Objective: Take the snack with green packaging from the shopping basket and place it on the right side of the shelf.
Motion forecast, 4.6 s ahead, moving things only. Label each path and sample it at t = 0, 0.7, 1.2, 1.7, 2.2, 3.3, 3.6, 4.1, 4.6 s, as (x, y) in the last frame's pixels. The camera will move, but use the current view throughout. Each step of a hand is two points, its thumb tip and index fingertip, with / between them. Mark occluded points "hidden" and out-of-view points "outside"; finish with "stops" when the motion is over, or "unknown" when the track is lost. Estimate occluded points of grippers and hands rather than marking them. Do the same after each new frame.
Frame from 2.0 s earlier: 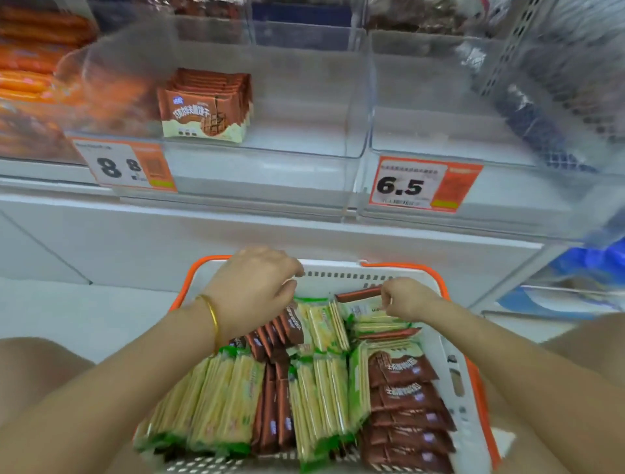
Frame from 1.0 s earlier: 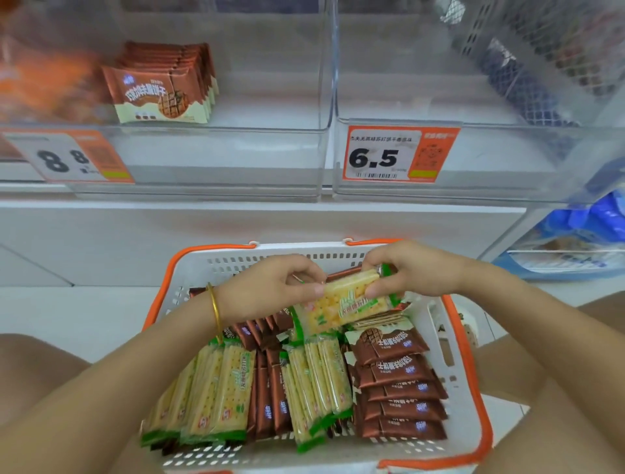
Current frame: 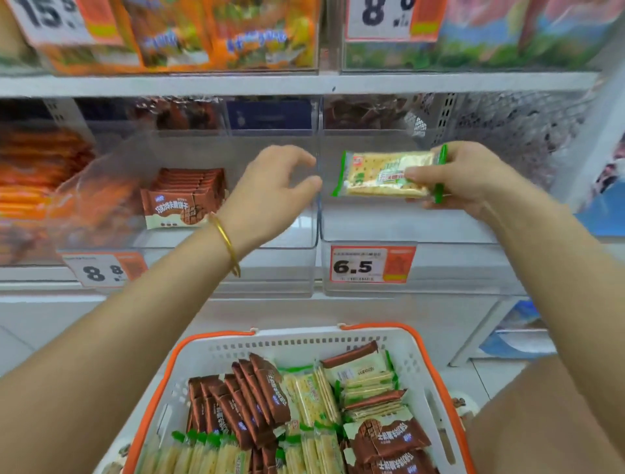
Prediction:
green-edged cracker packet: (389, 174) (352, 190) (355, 186) (355, 186) (355, 186) (355, 186) (355, 186) hidden hidden
green-edged cracker packet: (330, 452) (330, 452) (330, 452) (330, 452) (332, 449) (399, 182) (362, 193) (353, 192) (356, 186)
left hand: (316, 173)/(314, 155) (327, 191)/(332, 148) (338, 185)/(331, 146) (258, 376)/(268, 373) (302, 406)/(302, 384) (341, 185)/(331, 175) (334, 210)/(333, 190) (330, 210)/(334, 194) (303, 305)/(308, 296)
right hand: (400, 176)/(412, 168) (369, 181)/(395, 161) (377, 166)/(394, 158) (322, 418)/(310, 395) (339, 419)/(343, 398) (405, 186)/(419, 168) (370, 196)/(382, 184) (362, 196)/(391, 167) (350, 277)/(361, 269)

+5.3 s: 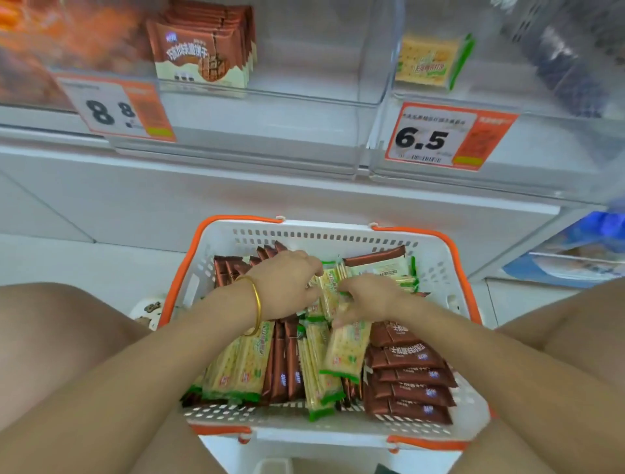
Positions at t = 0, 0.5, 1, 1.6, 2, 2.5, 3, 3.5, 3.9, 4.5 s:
green-edged cracker packet: (347, 344) (345, 273) (560, 15) (424, 71) (417, 74) (427, 59) stops
green-edged cracker packet: (323, 360) (323, 360) (323, 360) (323, 360) (323, 360) (323, 360) (329, 367) (331, 292) (362, 275) (463, 51)
left hand: (324, 285)/(324, 263) (344, 272)/(343, 268) (395, 7)/outside (407, 59)/(409, 28) (408, 60)/(412, 26) (294, 240)/(292, 242) (288, 271)/(291, 263) (321, 296)/(318, 275) (329, 268)/(343, 255) (408, 44)/(410, 10)
right hand: (328, 323)/(346, 301) (382, 214)/(371, 232) (572, 13)/outside (441, 71)/(467, 54) (428, 77)/(477, 45) (358, 217)/(364, 217) (311, 342)/(322, 326) (339, 257)/(338, 265) (380, 235)/(375, 242) (457, 65)/(482, 42)

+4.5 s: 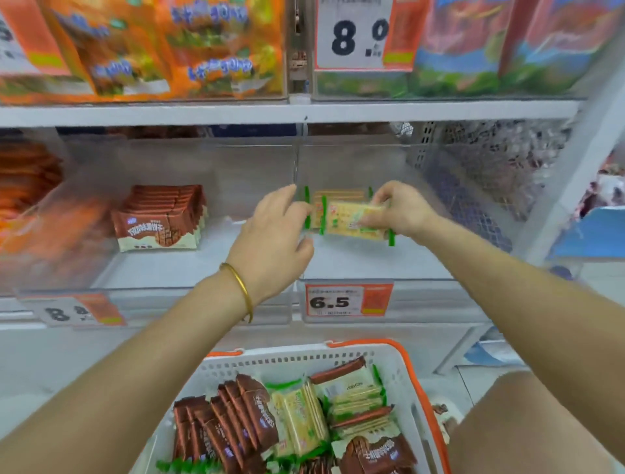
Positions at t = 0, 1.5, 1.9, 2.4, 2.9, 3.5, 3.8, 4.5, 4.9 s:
green-edged cracker packet: (355, 220) (339, 216) (339, 216) (339, 216) (339, 216) (339, 216) (339, 216) hidden hidden
green-edged cracker packet: hidden outside outside (271, 424) (383, 210) (338, 226) (338, 226) (342, 233) (342, 233)
left hand: (305, 235)/(306, 208) (216, 414)/(222, 410) (244, 416)/(250, 405) (257, 429)/(262, 407) (302, 205)/(296, 176) (305, 212)/(303, 179) (303, 209)/(303, 174) (200, 428)/(205, 420) (204, 447)/(199, 433)
right hand: (358, 223)/(373, 204) outside outside/(296, 463) (298, 371)/(305, 387) (390, 218)/(398, 201) (347, 230)/(373, 200) (345, 233)/(372, 199) (242, 463)/(237, 439) outside

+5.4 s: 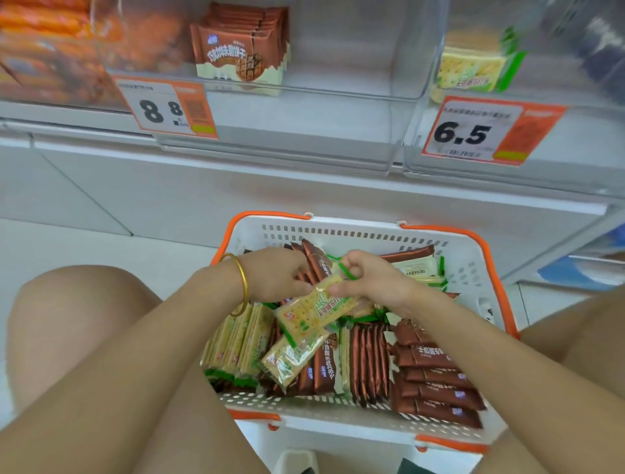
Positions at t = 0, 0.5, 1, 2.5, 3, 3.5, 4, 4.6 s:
green-edged cracker packet: (314, 306) (549, 54) (458, 75) (471, 72) (471, 72) (471, 72) (471, 72) hidden
green-edged cracker packet: (294, 353) (294, 353) (294, 353) (294, 353) (294, 348) (429, 155) (480, 68) (458, 87)
left hand: (315, 283)/(308, 271) (456, 26)/(460, 16) (450, 0)/outside (300, 207)/(308, 215) (282, 271)/(280, 269) (407, 141)/(418, 117) (476, 21)/outside (467, 13)/outside
right hand: (328, 292)/(342, 278) (595, 48)/(565, 48) (476, 76)/(493, 54) (343, 205)/(348, 199) (300, 325)/(317, 300) (454, 139)/(457, 99) (488, 71)/(521, 40) (466, 90)/(504, 46)

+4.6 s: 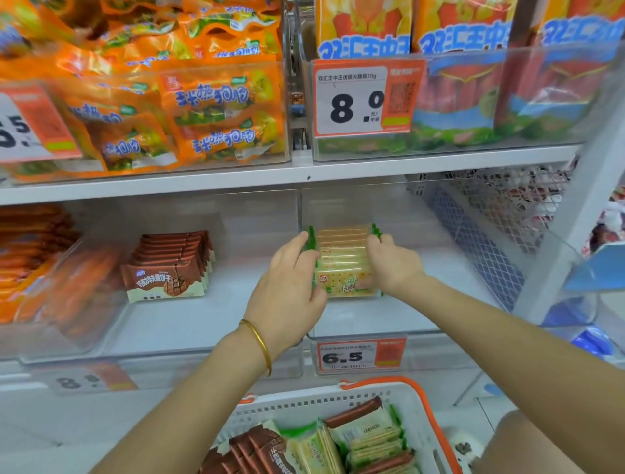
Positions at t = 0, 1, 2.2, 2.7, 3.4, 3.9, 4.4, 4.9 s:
green-edged cracker packet: outside outside outside (324, 389) (350, 292) (351, 292) (352, 292) (350, 303)
left hand: (320, 273)/(321, 240) (213, 452)/(229, 424) outside (308, 378)/(309, 340) (310, 287)/(317, 262) (311, 288)/(319, 261) (312, 287)/(319, 263) (254, 368)/(269, 338)
right hand: (352, 282)/(370, 245) (262, 435)/(270, 421) outside (332, 387)/(331, 366) (361, 296)/(364, 272) (357, 297)/(368, 253) (356, 297)/(369, 252) (354, 280)/(353, 270)

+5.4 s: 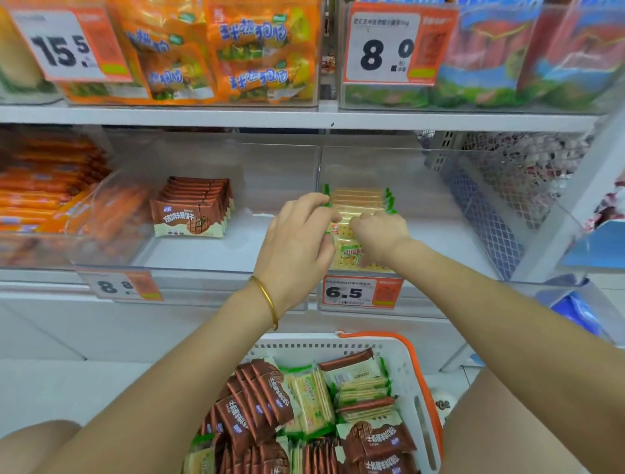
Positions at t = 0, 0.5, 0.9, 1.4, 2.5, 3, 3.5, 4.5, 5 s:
green-edged cracker packet: (359, 254) (384, 198) (379, 239) (363, 245) (358, 247) (358, 247) (358, 247) (358, 247) hidden
green-edged cracker packet: (201, 458) (201, 458) (201, 458) (201, 458) (201, 458) (201, 458) outside (392, 226) (357, 250)
left hand: (325, 234)/(335, 224) (373, 213)/(356, 192) (359, 227)/(354, 215) (335, 221)/(334, 203) (260, 315)/(275, 305) (213, 408)/(219, 400) (206, 411)/(207, 403) (347, 214)/(348, 185) (330, 236)/(336, 228)
right hand: (359, 258)/(359, 229) (379, 208)/(376, 201) (380, 242)/(394, 228) (364, 254)/(374, 230) (321, 281)/(333, 281) (221, 460)/(212, 423) outside/(198, 444) (398, 227)/(409, 214) (368, 255)/(381, 227)

